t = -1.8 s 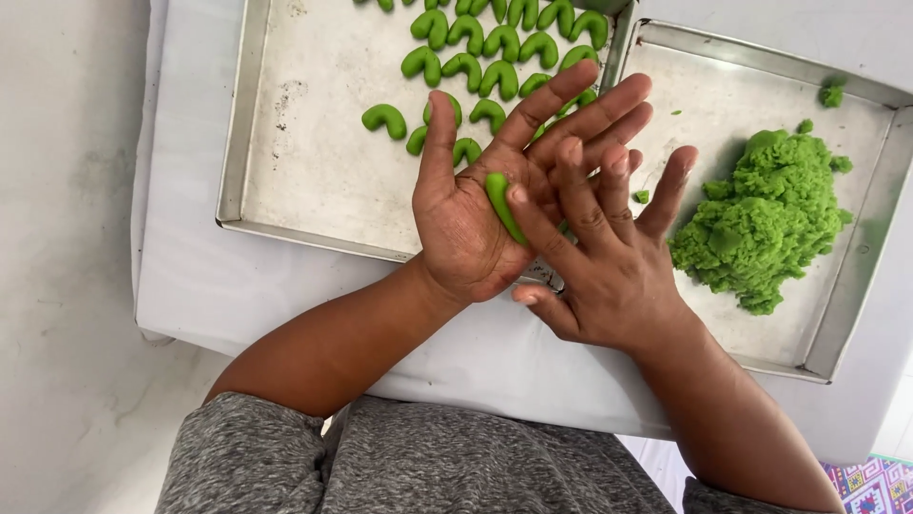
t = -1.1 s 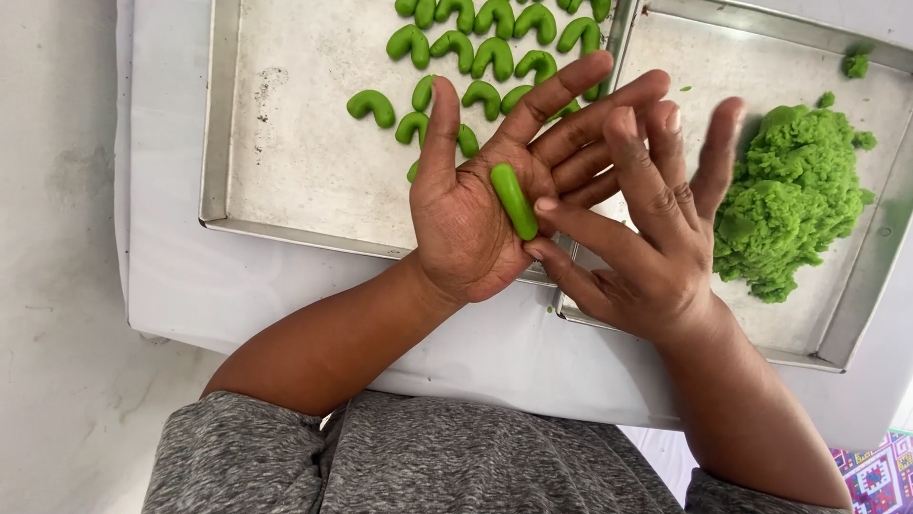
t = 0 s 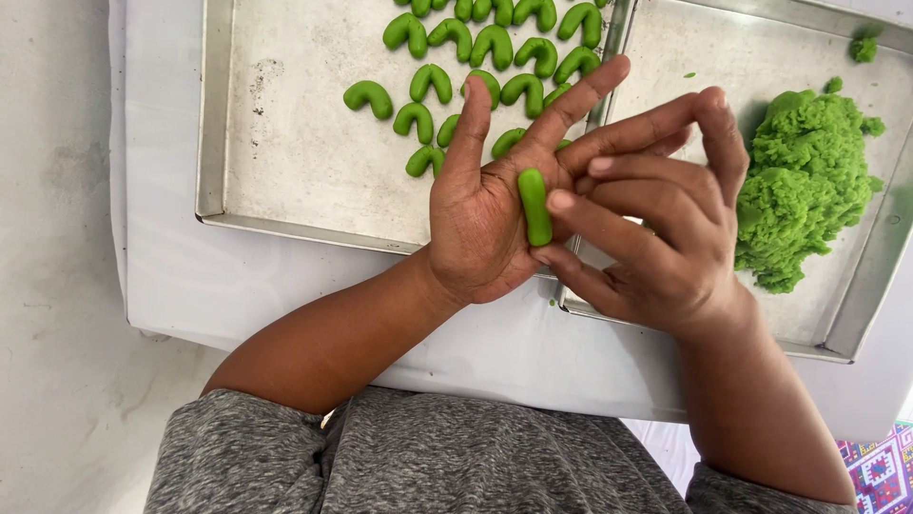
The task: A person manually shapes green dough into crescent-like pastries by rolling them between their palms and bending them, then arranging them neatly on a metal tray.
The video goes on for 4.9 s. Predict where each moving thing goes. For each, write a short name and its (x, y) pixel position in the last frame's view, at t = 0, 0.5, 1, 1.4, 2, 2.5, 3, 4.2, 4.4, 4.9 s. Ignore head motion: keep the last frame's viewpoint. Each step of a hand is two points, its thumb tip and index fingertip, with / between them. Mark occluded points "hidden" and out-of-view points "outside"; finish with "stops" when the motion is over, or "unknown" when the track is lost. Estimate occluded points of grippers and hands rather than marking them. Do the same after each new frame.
green dough crescent: (535, 207) (558, 228) (555, 227) (554, 223) (567, 194) (543, 192) (547, 205) (520, 226) (519, 206) (522, 200)
left hand: (468, 84)/(629, 61) (513, 99)/(648, 101) (503, 98)/(642, 91) (501, 94)/(641, 85) (461, 100)/(597, 57) (427, 96)/(584, 41) (455, 130)/(598, 61) (493, 101)/(633, 99) (474, 83)/(620, 85) (443, 79)/(599, 71)
right hand: (535, 223)/(562, 203) (540, 239)/(588, 182) (539, 235)/(612, 176) (536, 235)/(605, 167) (554, 217)/(581, 152) (555, 221)/(574, 162) (543, 228)/(554, 185) (544, 223)/(531, 208) (552, 213)/(542, 201) (554, 197)/(561, 194)

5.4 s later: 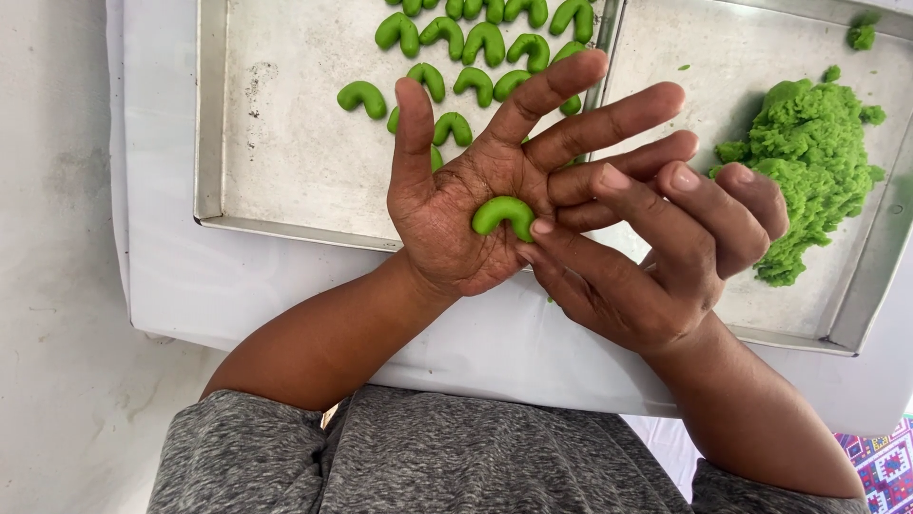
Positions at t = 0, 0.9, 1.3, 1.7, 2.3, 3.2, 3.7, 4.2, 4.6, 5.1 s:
green dough crescent: (504, 213) (501, 230) (491, 210) (478, 198) (489, 191) (547, 186) (505, 203) (486, 210) (461, 201) (472, 194)
left hand: (405, 78)/(594, 66) (397, 97)/(620, 94) (390, 94)/(579, 55) (383, 107)/(525, 40) (424, 106)/(511, 50) (520, 231)/(560, 130) (488, 211)/(524, 150) (480, 240)/(498, 176) (448, 205)/(477, 167) (436, 168)/(461, 169)
right hand: (519, 225)/(545, 228) (524, 279)/(545, 246) (500, 278)/(506, 204) (471, 296)/(482, 203) (481, 307)/(494, 192) (673, 180)/(551, 125) (604, 215)/(519, 152) (553, 239)/(521, 160) (634, 177)/(621, 98) (633, 166)/(626, 107)

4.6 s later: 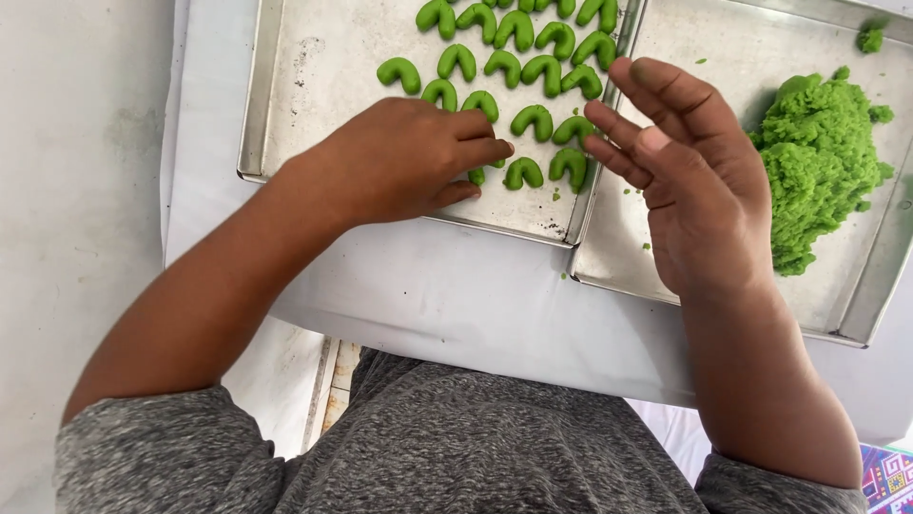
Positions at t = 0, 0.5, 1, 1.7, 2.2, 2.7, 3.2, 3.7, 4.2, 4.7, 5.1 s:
green dough crescent: (479, 173) (490, 166) (501, 158) (493, 155) stops
left hand: (465, 181)/(496, 144) (456, 145)/(479, 147) (469, 133)/(504, 122) (471, 162)/(497, 156) (626, 363)/(656, 361) (606, 381)/(630, 388) (597, 390)/(621, 400) (591, 388)/(616, 403) (585, 354)/(608, 365) (576, 368)/(598, 389) (587, 382)/(611, 402)
right hand: (652, 142)/(641, 68) (651, 137)/(646, 80) (652, 138)/(646, 99) (647, 138)/(639, 102) (816, 147)/(863, 95) (827, 125)/(846, 79) (883, 104)/(853, 90) (876, 123)/(860, 93) (862, 143)/(858, 116) (869, 125)/(896, 107) (840, 122)/(880, 100)

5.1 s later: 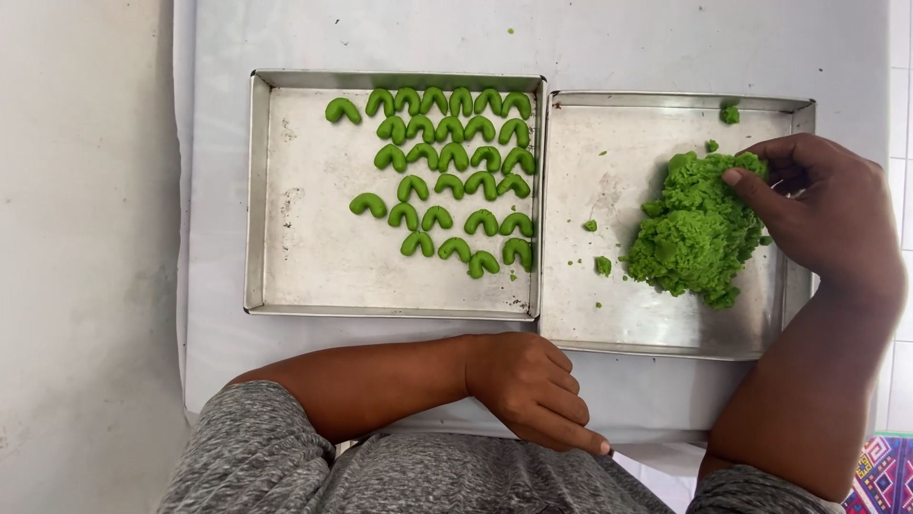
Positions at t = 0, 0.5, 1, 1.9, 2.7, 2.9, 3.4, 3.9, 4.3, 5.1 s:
green dough lump: (749, 167) (749, 190) (778, 168) (598, 229) (579, 236) (593, 247) (611, 248) (632, 254) (692, 218) hidden
left hand: (581, 435)/(603, 450) (574, 419)/(593, 425) (569, 411)/(592, 420) (567, 395)/(581, 402) (569, 259)/(562, 211) (589, 271)/(591, 232) (586, 264)/(597, 259) (597, 272)/(610, 267) (591, 259)/(616, 229) (491, 371)/(483, 328)
right hand: (733, 181)/(758, 161) (739, 202)/(753, 185) (761, 181)/(769, 143) (597, 238)/(593, 215) (590, 241)/(580, 211) (609, 242)/(604, 216) (609, 260)/(611, 229) (611, 264)/(614, 238) (685, 224)/(695, 192) (487, 350)/(447, 256)

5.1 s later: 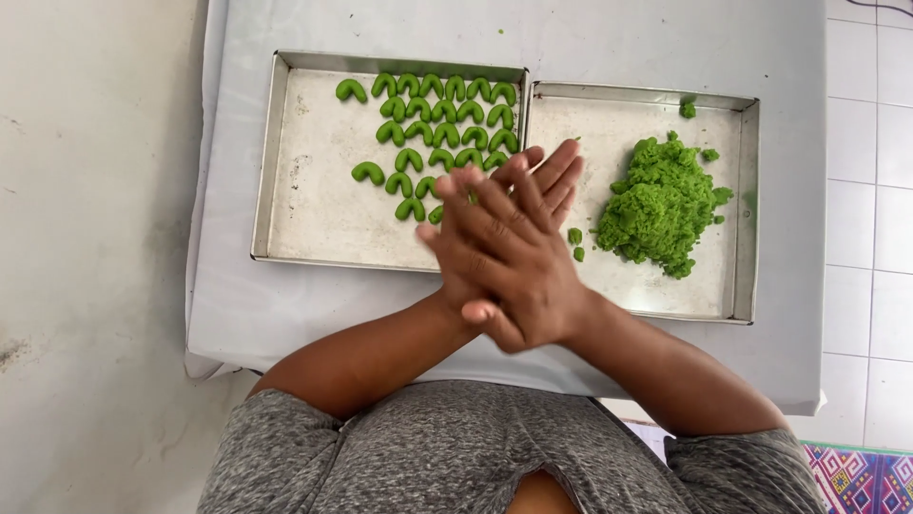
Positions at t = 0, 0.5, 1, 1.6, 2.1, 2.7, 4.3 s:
green dough lump: hidden hidden hidden (541, 244) (562, 197) (552, 210) (532, 262)
left hand: (463, 295)/(455, 237) (467, 214)/(495, 155) (537, 230)/(569, 210) (536, 218)/(558, 235) (547, 186)/(577, 167) (544, 209)/(566, 187) (516, 173)/(580, 181)
right hand: (460, 269)/(426, 186) (460, 299)/(427, 216) (549, 166)/(584, 75) (726, 160)/(720, 139) (699, 159)/(702, 140) (547, 252)/(545, 181) (505, 236)/(517, 217)

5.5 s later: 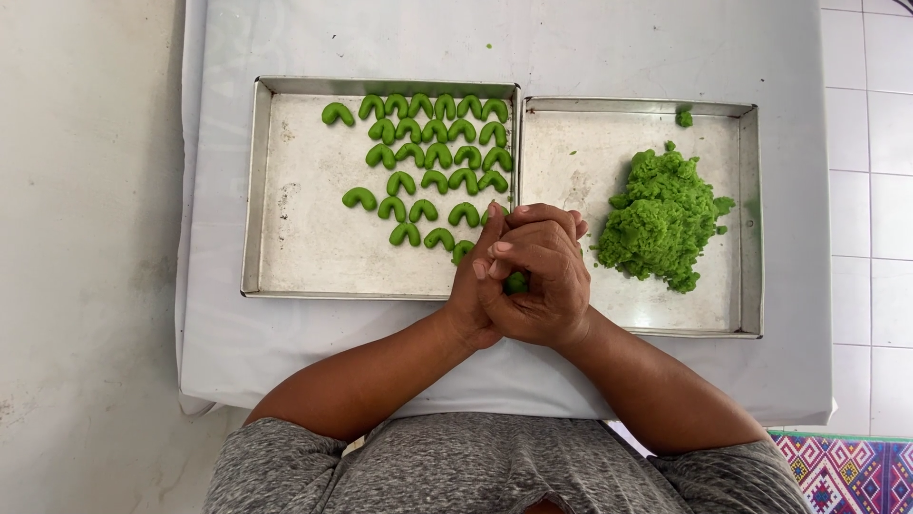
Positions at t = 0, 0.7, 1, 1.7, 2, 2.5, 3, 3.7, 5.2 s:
left hand: (480, 206)/(533, 198) (471, 237)/(444, 232) (455, 237)/(540, 187) (457, 222)/(550, 209) (462, 222)/(572, 216) (476, 255)/(566, 228) (462, 322)/(450, 244) (470, 275)/(559, 231) (444, 227)/(552, 207)
right hand: (485, 268)/(492, 239) (450, 320)/(437, 268) (432, 355)/(395, 292) (441, 372)/(391, 257) (428, 411)/(370, 310) (461, 364)/(415, 250) (468, 360)/(429, 275) (447, 371)/(404, 272) (448, 412)/(407, 320)

